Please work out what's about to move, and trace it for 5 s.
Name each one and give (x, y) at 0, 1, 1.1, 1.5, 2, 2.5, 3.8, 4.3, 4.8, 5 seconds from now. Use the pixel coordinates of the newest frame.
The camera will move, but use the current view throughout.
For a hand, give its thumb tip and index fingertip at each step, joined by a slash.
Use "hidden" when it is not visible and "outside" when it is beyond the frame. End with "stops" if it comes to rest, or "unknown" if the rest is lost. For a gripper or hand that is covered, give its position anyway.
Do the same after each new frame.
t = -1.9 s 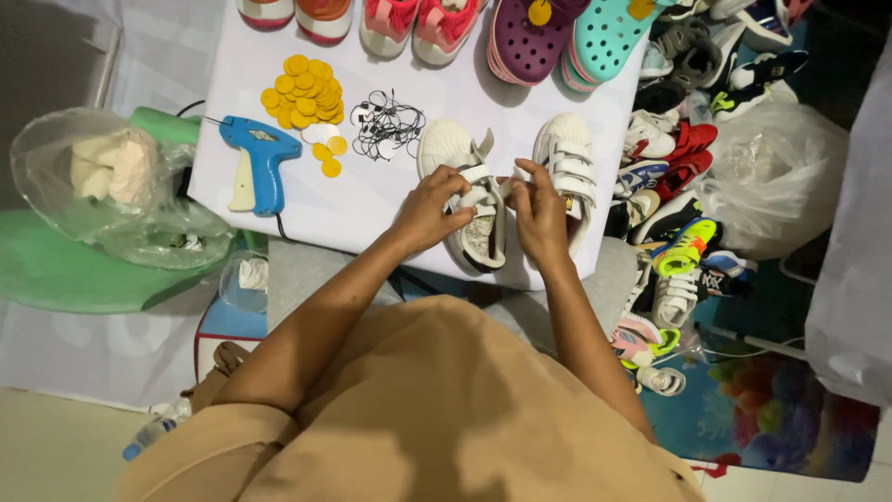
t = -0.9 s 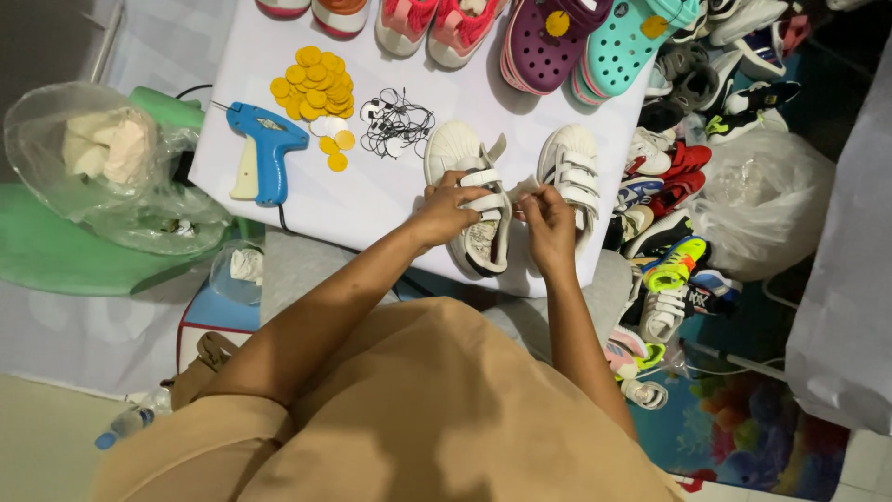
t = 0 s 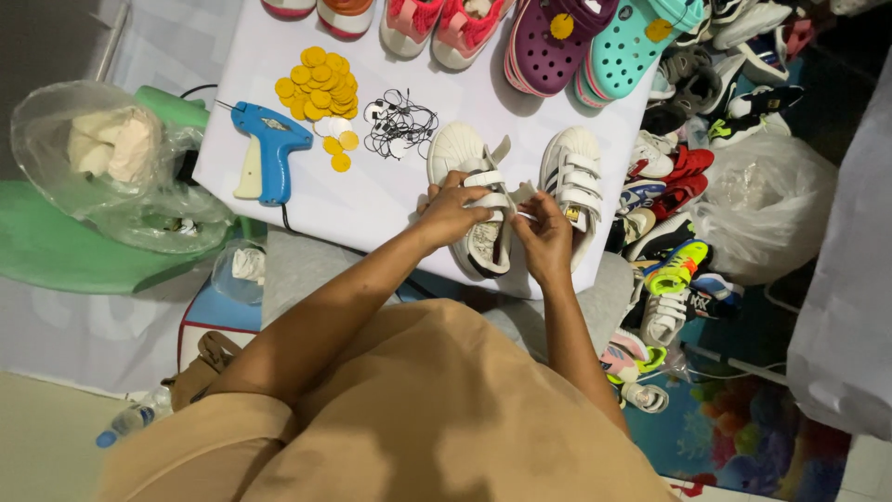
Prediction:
left hand: (492, 213)/(492, 200) (489, 197)/(485, 188) (488, 199)/(488, 194) (480, 204)/(487, 205) (481, 202)/(485, 208) (473, 204)/(486, 201) (471, 200)/(475, 182) (472, 201)/(475, 183) (467, 205)/(475, 183) (464, 207)/(474, 182)
right hand: (512, 221)/(526, 193) (518, 217)/(503, 183) (518, 218)/(504, 184) (514, 218)/(505, 185) (501, 202)/(498, 176) (505, 210)/(516, 176) (507, 214)/(508, 188) (521, 213)/(526, 176) (470, 199)/(489, 182) (469, 199)/(491, 180)

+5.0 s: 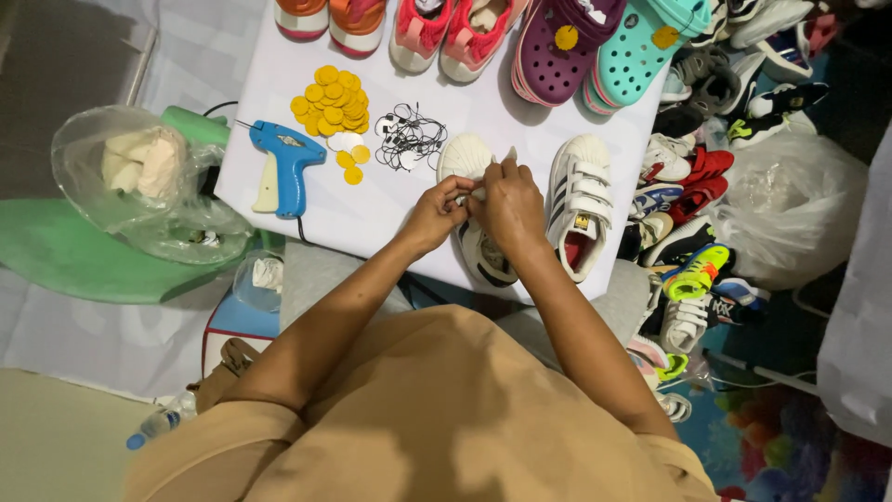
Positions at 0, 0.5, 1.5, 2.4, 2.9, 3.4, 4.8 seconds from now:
left hand: (467, 213)/(476, 187) (473, 209)/(480, 184) (475, 200)/(479, 176) (465, 183)/(473, 176) (470, 190)/(473, 177) (470, 191)/(473, 179) (473, 241)/(473, 218)
right hand: (472, 204)/(492, 185) (513, 170)/(509, 176) (541, 157)/(529, 165) (488, 188)/(483, 182) (489, 189)/(483, 183) (509, 187)/(507, 168) (476, 227)/(484, 200)

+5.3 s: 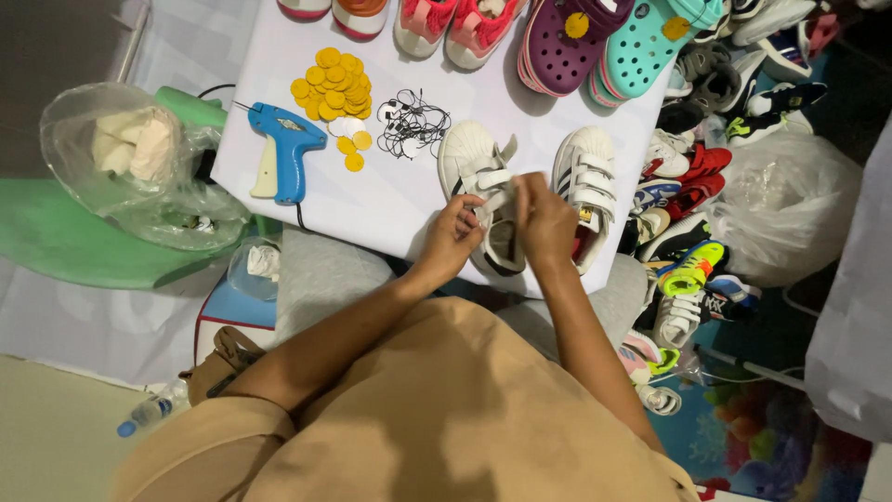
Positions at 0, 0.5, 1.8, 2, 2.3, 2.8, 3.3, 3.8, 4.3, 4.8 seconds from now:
left hand: (483, 233)/(482, 205) (505, 223)/(501, 195) (496, 218)/(494, 199) (494, 219)/(492, 198) (495, 220)/(493, 199) (496, 218)/(496, 200) (498, 218)/(497, 201) (488, 217)/(489, 192) (479, 223)/(493, 194) (486, 222)/(503, 186)
right hand: (514, 180)/(519, 188) (570, 171)/(555, 177) (520, 216)/(573, 167) (521, 208)/(589, 155) (530, 205)/(600, 158) (538, 198)/(541, 181) (525, 201)/(511, 193) (527, 201)/(506, 195) (528, 202)/(506, 195) (511, 205)/(534, 168)

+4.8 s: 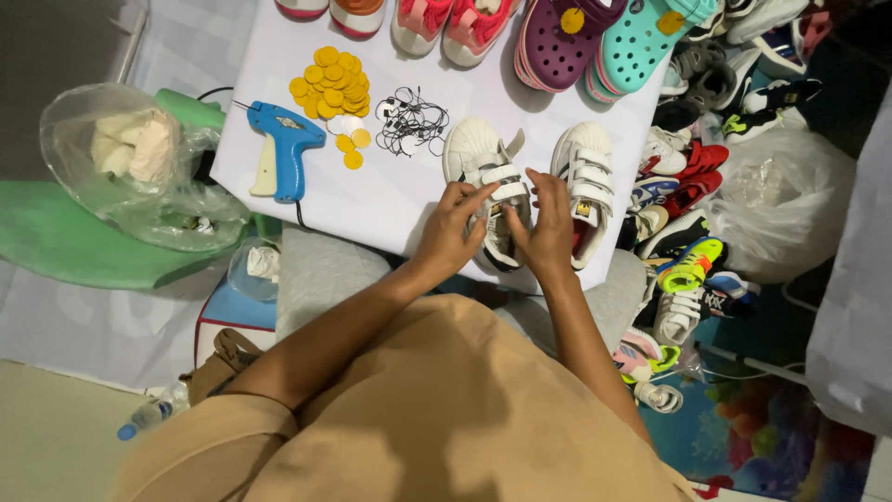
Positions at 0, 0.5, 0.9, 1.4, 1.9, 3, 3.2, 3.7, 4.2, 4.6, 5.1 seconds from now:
left hand: (482, 222)/(498, 185) (491, 222)/(506, 192) (461, 179)/(471, 158) (493, 170)/(482, 168) (479, 164)/(482, 165) (486, 166)/(491, 156) (490, 160)/(491, 155) (496, 167)/(493, 151) (505, 169)/(502, 151) (498, 147)/(502, 142) (497, 150)/(504, 145)
right hand: (506, 204)/(529, 167) (516, 200)/(520, 168) (536, 179)/(541, 153) (523, 150)/(515, 151) (505, 166)/(512, 153) (518, 167)/(523, 146) (519, 167)/(525, 149) (531, 158)/(525, 151) (545, 142)/(540, 136) (527, 150)/(521, 139) (514, 160)/(504, 145)

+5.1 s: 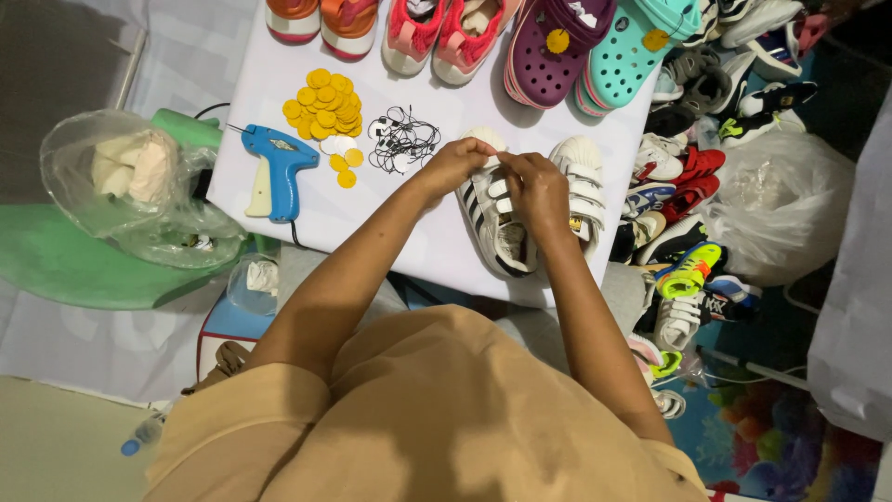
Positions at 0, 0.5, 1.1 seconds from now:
left hand: (491, 160)/(498, 155) (483, 170)/(499, 156) (422, 250)/(433, 243)
right hand: (508, 171)/(497, 157) (526, 175)/(529, 149) (501, 292)/(513, 264)

